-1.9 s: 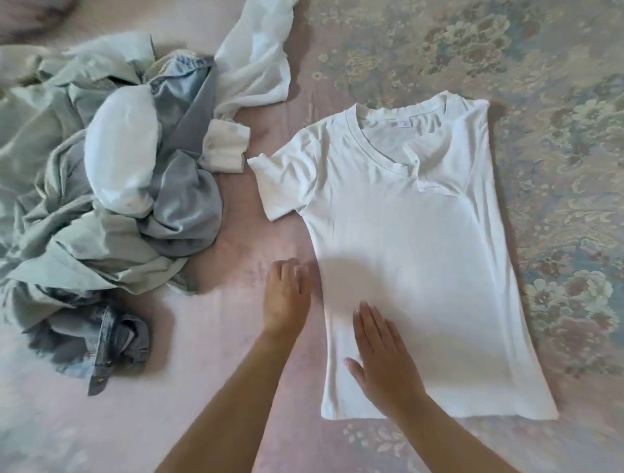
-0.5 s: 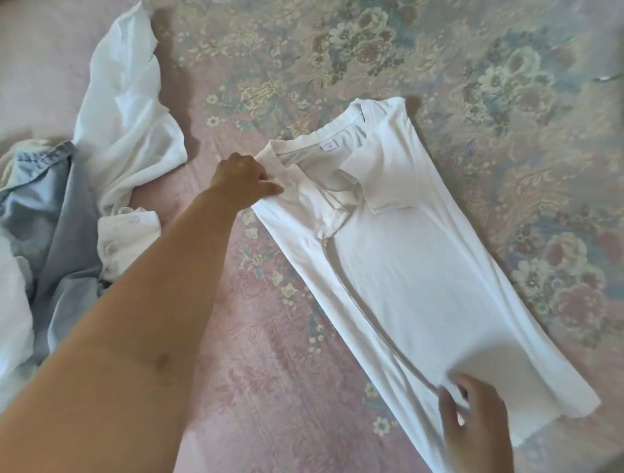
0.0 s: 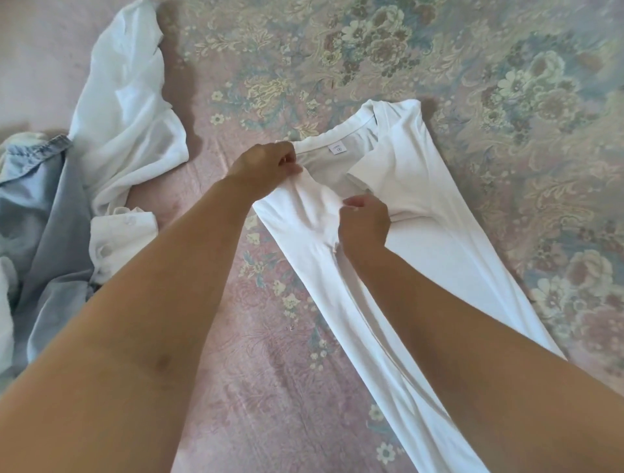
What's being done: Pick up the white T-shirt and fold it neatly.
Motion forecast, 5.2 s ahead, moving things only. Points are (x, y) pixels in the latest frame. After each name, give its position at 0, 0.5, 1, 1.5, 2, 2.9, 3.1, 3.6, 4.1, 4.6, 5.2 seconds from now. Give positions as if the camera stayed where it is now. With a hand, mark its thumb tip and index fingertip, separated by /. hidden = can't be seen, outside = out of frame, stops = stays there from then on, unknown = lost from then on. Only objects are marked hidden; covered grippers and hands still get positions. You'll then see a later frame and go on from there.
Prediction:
white T-shirt: (414, 249) (435, 266) (397, 285) (397, 285) (397, 285) (491, 396) (431, 341) (420, 320) (400, 300) (401, 305) (395, 296)
left hand: (297, 162)/(286, 167) (270, 175)/(246, 167) outside/(455, 440) outside/(466, 467) outside/(448, 454) outside (441, 428)/(446, 432) (345, 350)/(362, 366) (290, 304)/(295, 308) (384, 294)/(359, 266) (415, 424)/(405, 367)
right hand: (353, 210)/(351, 203) (362, 249)/(369, 229) (548, 403)/(547, 364) (582, 431)/(557, 398) (592, 435)/(548, 403) outside (544, 333)/(536, 333) (493, 253)/(517, 271) (436, 192)/(432, 200) (415, 267)/(398, 230) (536, 342)/(469, 306)

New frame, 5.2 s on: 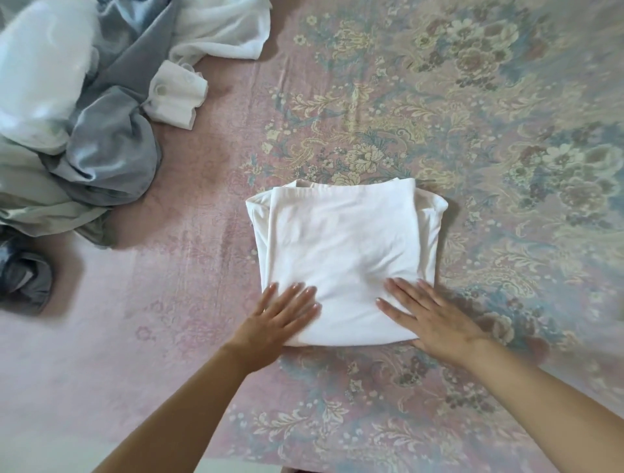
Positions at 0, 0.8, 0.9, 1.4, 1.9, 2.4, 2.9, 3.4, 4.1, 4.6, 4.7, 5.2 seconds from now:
white T-shirt: (346, 263) (343, 260) (345, 253) (349, 262) (345, 258) (340, 251) (393, 234) (394, 251) (383, 250) (413, 226) (475, 213) (575, 208)
left hand: (291, 341)/(310, 302) (252, 240)/(261, 259) (235, 246)/(246, 256) (261, 222)/(252, 234) (322, 262)/(316, 228) (283, 261)/(243, 252) (394, 230)/(382, 213) (385, 252)/(384, 217) (375, 324)/(366, 264) (407, 276)/(438, 234) (456, 265)/(489, 225) (540, 266)/(558, 228)
right hand: (414, 350)/(386, 296) (416, 221)/(413, 238) (433, 213)/(429, 237) (422, 200)/(422, 217) (359, 251)/(368, 218) (334, 297)/(337, 268) (432, 228)/(411, 235) (405, 247)/(410, 214) (401, 321)/(392, 261) (475, 256)/(454, 235) (533, 267)/(512, 228) (576, 262)/(583, 217)

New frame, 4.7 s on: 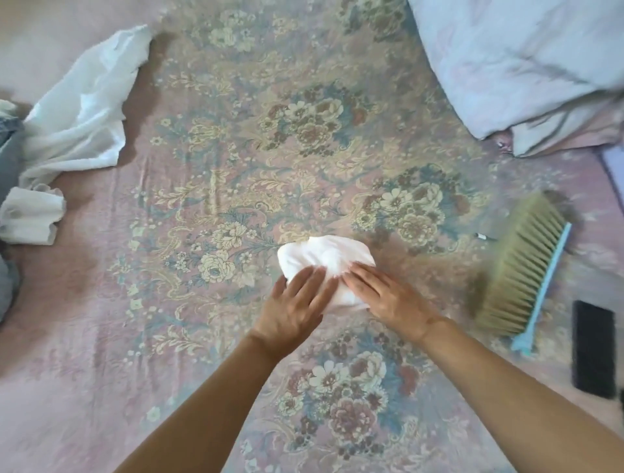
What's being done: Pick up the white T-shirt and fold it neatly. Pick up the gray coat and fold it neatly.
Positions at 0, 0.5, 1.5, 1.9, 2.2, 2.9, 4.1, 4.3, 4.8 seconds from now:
white T-shirt: (329, 265) (420, 237) hidden hidden hidden hidden hidden hidden hidden
left hand: (310, 321)/(326, 281) (397, 297)/(403, 261) (69, 390)/(22, 377) (68, 401)/(32, 378) outside outside unknown
right hand: (380, 304)/(352, 276) (424, 287)/(418, 247) (154, 344)/(145, 303) (21, 379)/outside outside outside unknown

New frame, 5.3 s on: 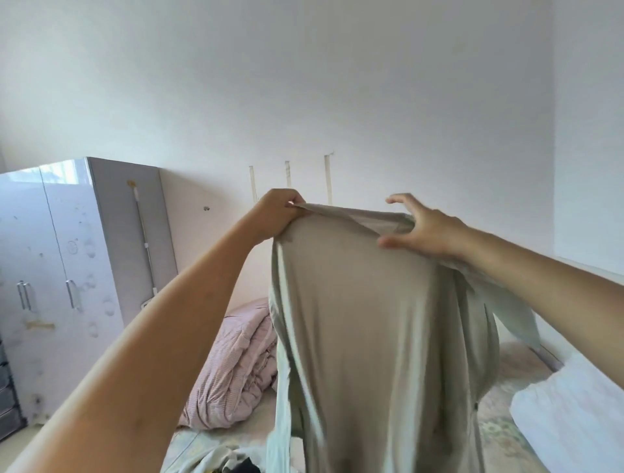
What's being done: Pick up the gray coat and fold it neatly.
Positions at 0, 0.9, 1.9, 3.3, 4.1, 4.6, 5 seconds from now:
gray hooded zip coat: (375, 336) (362, 347) outside outside (407, 468) (390, 401) (374, 407)
left hand: (304, 209)/(300, 215) (291, 238)/(280, 230) (357, 456)/(346, 453) outside (399, 338)/(394, 347) (334, 278)/(330, 288) (327, 302)/(314, 305)
right hand: (378, 245)/(385, 205) (450, 208)/(461, 212) (439, 359)/(442, 359) outside (404, 396)/(399, 378) (442, 306)/(448, 299) (467, 277)/(455, 275)

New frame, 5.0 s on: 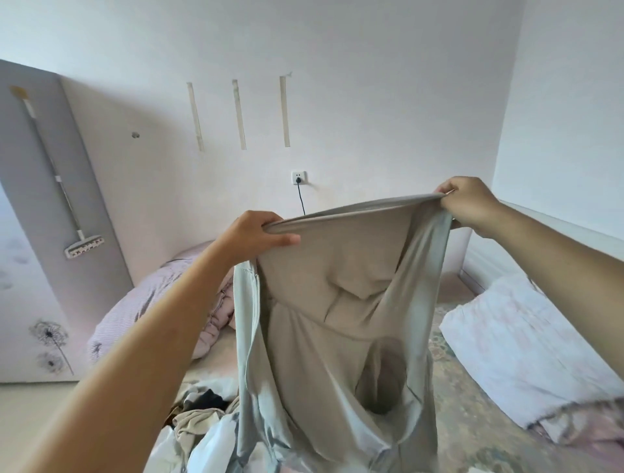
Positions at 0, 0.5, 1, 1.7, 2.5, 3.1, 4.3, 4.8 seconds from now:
gray hooded zip coat: (341, 336) (367, 358) (402, 352) (396, 339) (426, 337) (399, 400) outside outside
left hand: (297, 235)/(282, 238) (350, 207)/(348, 207) (372, 227)/(360, 231) (370, 193)/(366, 202) (398, 122)/(392, 145) (378, 289)/(375, 299) outside outside
right hand: (445, 206)/(432, 204) (403, 183)/(387, 190) (417, 173)/(397, 181) (438, 183)/(430, 175) (484, 92)/(500, 85) (405, 276)/(396, 276) outside outside

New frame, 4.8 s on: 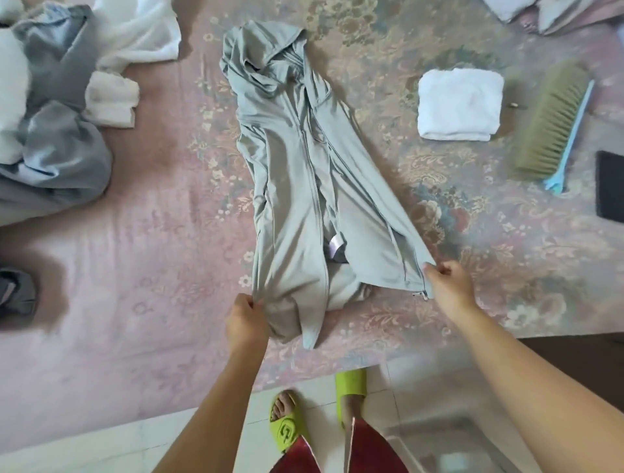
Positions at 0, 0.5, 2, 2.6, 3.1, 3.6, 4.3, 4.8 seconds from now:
gray hooded zip coat: (312, 185) (315, 202) (325, 316) (327, 325) (325, 320) (323, 339) (319, 340) (320, 345)
left hand: (253, 304)/(253, 305) (301, 351)/(300, 336) (362, 347)/(359, 339) (353, 338)/(355, 334) (344, 345)/(342, 341) (349, 359)/(359, 352) (341, 355)/(338, 348) (339, 354)/(338, 355)
right hand: (422, 266)/(433, 276) (387, 304)/(380, 308) (359, 350)/(355, 337) (358, 357)/(352, 352) (365, 358)/(357, 351) (358, 368)/(348, 356) (349, 370)/(345, 367) (348, 371)/(344, 370)

